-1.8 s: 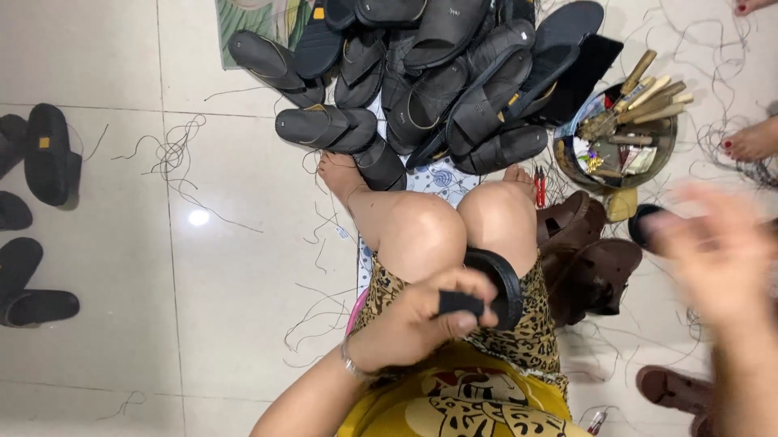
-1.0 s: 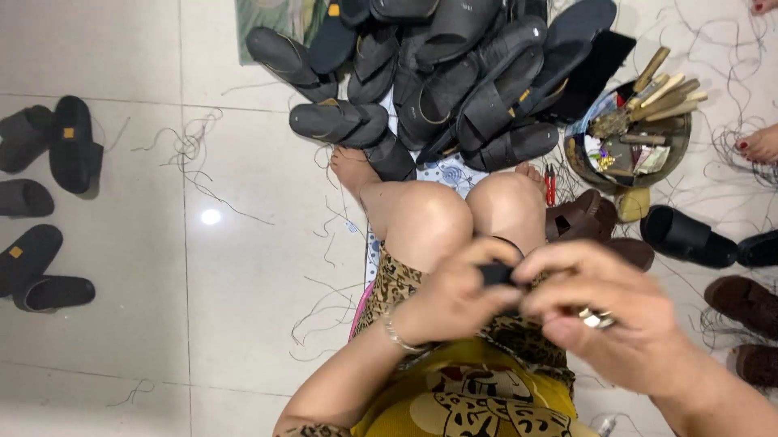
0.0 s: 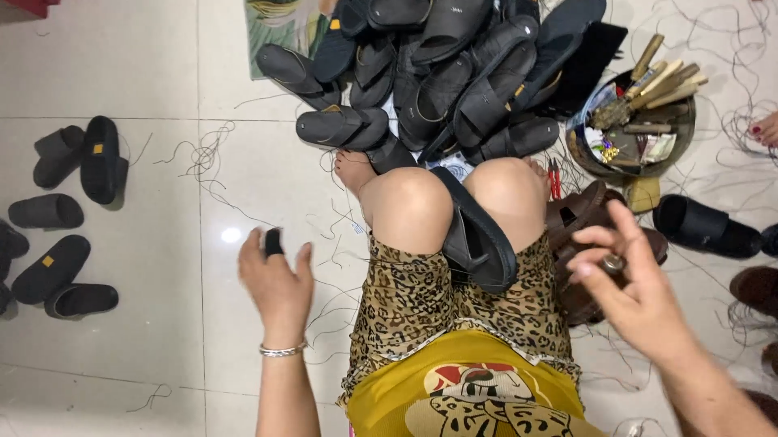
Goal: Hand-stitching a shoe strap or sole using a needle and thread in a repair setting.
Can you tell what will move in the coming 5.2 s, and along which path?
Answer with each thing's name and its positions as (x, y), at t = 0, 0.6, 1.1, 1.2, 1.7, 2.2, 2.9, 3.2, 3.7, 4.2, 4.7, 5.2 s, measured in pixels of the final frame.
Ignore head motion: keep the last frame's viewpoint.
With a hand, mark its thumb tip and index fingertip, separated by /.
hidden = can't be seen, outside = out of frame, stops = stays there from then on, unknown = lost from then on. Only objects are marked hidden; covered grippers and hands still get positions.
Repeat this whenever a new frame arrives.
black cross-strap sandal: (477, 233) (481, 226) (474, 217) (479, 220) (473, 223) (480, 226) (505, 231) (505, 231) (505, 231) (473, 226) (472, 220) (475, 236)
stitching awl: (611, 263) (560, 290) (530, 271) (525, 274) (521, 278) (586, 305) (571, 293) (512, 285) outside (560, 307) (583, 279) (554, 290)
black stitching thread: (365, 249) hidden hidden hidden (487, 271) (529, 284) (496, 259) (479, 270) (492, 279) (506, 289) (513, 270) (385, 249)
left hand: (312, 247)/(289, 248) (508, 290)/(506, 236) (507, 282)/(498, 248) (502, 282)/(495, 249) (489, 285)/(498, 264) (495, 276)/(500, 242) (450, 245)/(455, 230) (465, 287)/(468, 258) (342, 241)/(343, 223) (478, 290)/(471, 264) (490, 272)/(493, 259) (327, 233)/(313, 223)
right hand: (575, 276)/(599, 210) (579, 312)/(536, 276) (544, 284)/(536, 263) (537, 284)/(533, 260) (549, 296)/(532, 264) (568, 308)/(562, 313) (544, 294)/(543, 309) (502, 289)/(489, 277) outside (525, 300)/(516, 297) (550, 268)/(541, 294) (566, 307)/(527, 276)

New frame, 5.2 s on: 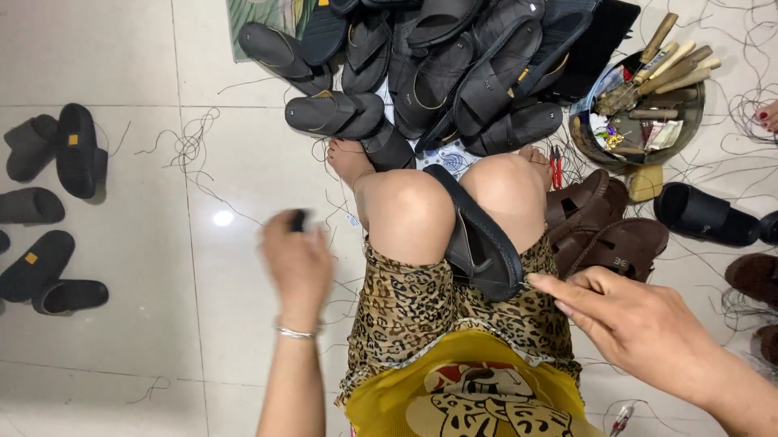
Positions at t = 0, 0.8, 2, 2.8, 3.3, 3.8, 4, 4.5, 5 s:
black cross-strap sandal: (479, 237) (473, 226) (477, 234) (476, 242) (476, 242) (478, 224) (481, 238) (477, 235) (472, 221)
stitching awl: (562, 295) (524, 284) (616, 299) outside (598, 313) (598, 306) (612, 273) (559, 294) (524, 282)
black stitching thread: (383, 249) hidden (538, 288) (464, 288) (411, 266) (526, 296) (378, 256) (389, 254) (389, 254)
left hand: (320, 234)/(306, 223) (506, 298)/(493, 254) (489, 275)/(494, 254) (445, 312)/(410, 328) (310, 208)/(335, 226) (507, 291)/(500, 273) (298, 223)/(305, 234) (503, 301)/(479, 253) (507, 296)/(482, 273)
right hand: (574, 312)/(534, 280) (534, 297)/(540, 282) (591, 308)/(575, 289) (754, 203)/(771, 200) (563, 301)/(547, 316) (554, 308)/(544, 297) (590, 285)/(564, 228) (581, 307)/(532, 279) (539, 295)/(546, 281)

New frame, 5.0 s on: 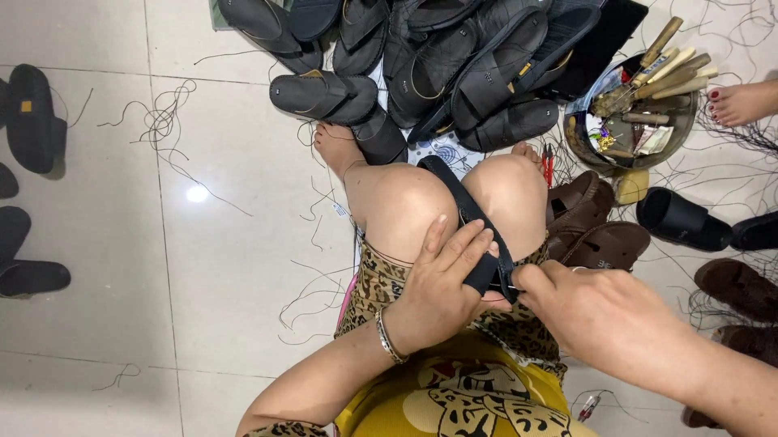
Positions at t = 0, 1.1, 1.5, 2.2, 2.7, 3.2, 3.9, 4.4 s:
black cross-strap sandal: (474, 226) (478, 238) (483, 244) (482, 248) (482, 248) (482, 248) (482, 248) (474, 243)
stitching awl: (523, 289) (590, 320) (598, 316) (578, 315) (578, 313) (727, 213) (567, 325) (578, 365)
black stitching thread: (391, 259) (531, 288) (526, 291) (484, 281) (483, 275) (478, 283) (406, 268) (501, 329)
left hand: (508, 304)/(482, 279) (482, 279)/(486, 245) (478, 284)/(482, 261) (453, 261)/(457, 247) (455, 270)/(453, 252) (449, 299)/(439, 297) (314, 205)/(333, 224) (489, 307)/(483, 299)
right hand: (537, 303)/(545, 289) (577, 298)/(577, 319) (577, 308)/(568, 314) (564, 300)/(559, 323) (559, 309)/(548, 321) (699, 196)/(697, 207) (562, 302)/(546, 327) (536, 336)/(527, 336)

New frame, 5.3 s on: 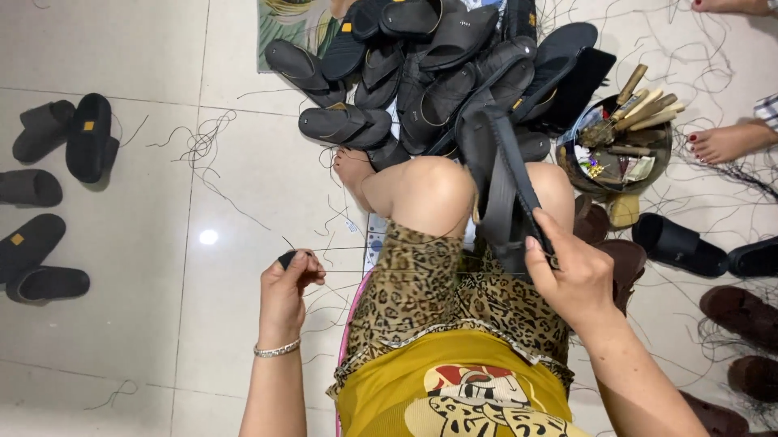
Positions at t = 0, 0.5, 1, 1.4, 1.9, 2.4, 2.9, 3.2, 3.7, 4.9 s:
black cross-strap sandal: (502, 188) (494, 219) (485, 215) (485, 214) (481, 217) (481, 221) (481, 221) (481, 221) (480, 218) (499, 202)
stitching awl: (553, 261) (537, 271) (566, 302) (549, 303) (524, 292) (520, 286) (518, 291) (520, 289) (612, 310) (548, 316)
black stitching thread: (377, 257) (432, 249) hidden hidden hidden (495, 293) (488, 292) (491, 276) (534, 287) (481, 263)
left hand: (300, 253)/(311, 269) (416, 252)/(393, 222) (510, 303)/(496, 257) (510, 300)/(501, 241) (506, 298)/(500, 242) (504, 328)/(506, 316) (475, 338)/(481, 327) (487, 285)/(497, 274) (481, 270)/(493, 222) (410, 214)/(442, 227)
right hand: (532, 238)/(536, 212) (518, 261)/(513, 235) (568, 319)/(536, 287) (574, 323)/(531, 291) (535, 299)/(534, 287) (530, 295)/(528, 272) (525, 300)/(529, 279) (525, 296)/(530, 273) (594, 326)/(576, 291) (529, 314)/(519, 282)

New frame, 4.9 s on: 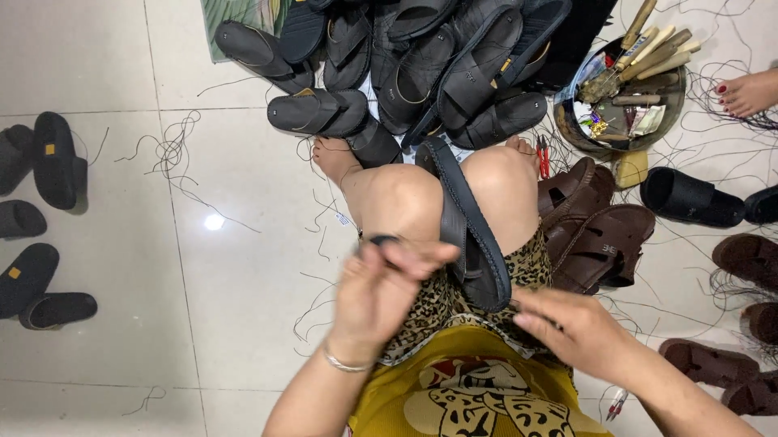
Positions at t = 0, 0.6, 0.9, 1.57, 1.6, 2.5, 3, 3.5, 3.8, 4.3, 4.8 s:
stitching awl: (543, 318) (574, 319) (575, 295) (548, 300) (545, 299) (498, 295) (621, 301) (542, 296) (501, 293) (497, 292) (586, 301)
black stitching thread: (462, 279) (507, 312) (342, 265) hidden hidden (471, 290) (523, 287) (479, 304) (476, 301) (475, 290) (519, 297)
left hand: (369, 249)/(405, 263) (486, 315)/(493, 292) (259, 232)/(268, 242) (502, 309)/(475, 274) (501, 309)/(476, 269) (466, 301)/(470, 288) (466, 299)/(465, 280) (478, 321)/(459, 330) (475, 324)/(459, 339) (469, 298)/(475, 290) (476, 298)/(481, 263)
right hand: (524, 316)/(511, 282) (537, 318)/(535, 316) (572, 311)/(545, 265) (570, 322)/(524, 280) (559, 319)/(523, 282) (517, 308)/(512, 291) (621, 305)/(592, 265) (556, 317)/(512, 292) (527, 314)/(506, 291) (520, 304)/(512, 285) (567, 315)/(553, 299)

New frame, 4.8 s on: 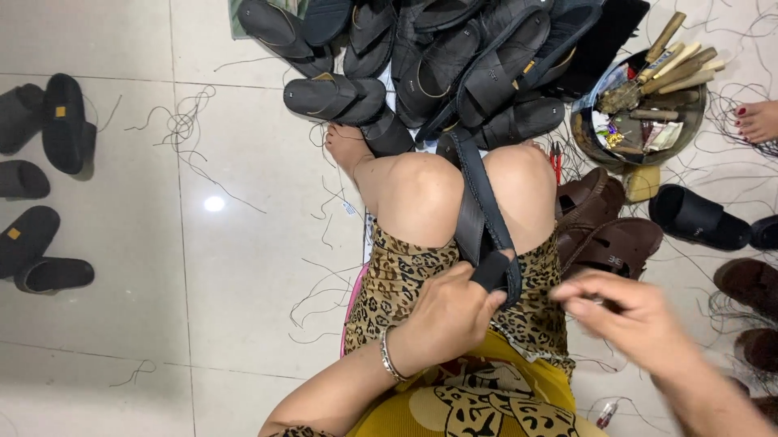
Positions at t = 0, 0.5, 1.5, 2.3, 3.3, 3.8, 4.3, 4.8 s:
stitching awl: (598, 301) (523, 312) (571, 279) (554, 295) (515, 286) (601, 292) (625, 317) (572, 313)
black stitching thread: (532, 293) (502, 297) (412, 261) (440, 275) (495, 301) (531, 286) (536, 286) (520, 286)
left hand: (491, 289)/(498, 255) (489, 301)/(501, 280) (330, 199)/(345, 225) (430, 259)/(411, 221) (506, 349)/(514, 333) (490, 287)/(498, 258) (477, 271)/(483, 251) (478, 276)/(486, 264)
right hand: (577, 313)/(564, 297) (517, 307)/(509, 298) (568, 259)/(561, 292) (577, 313)/(528, 287) (557, 306)/(527, 270) (614, 318)/(558, 275) (601, 303)/(621, 332) (549, 305)/(561, 328)

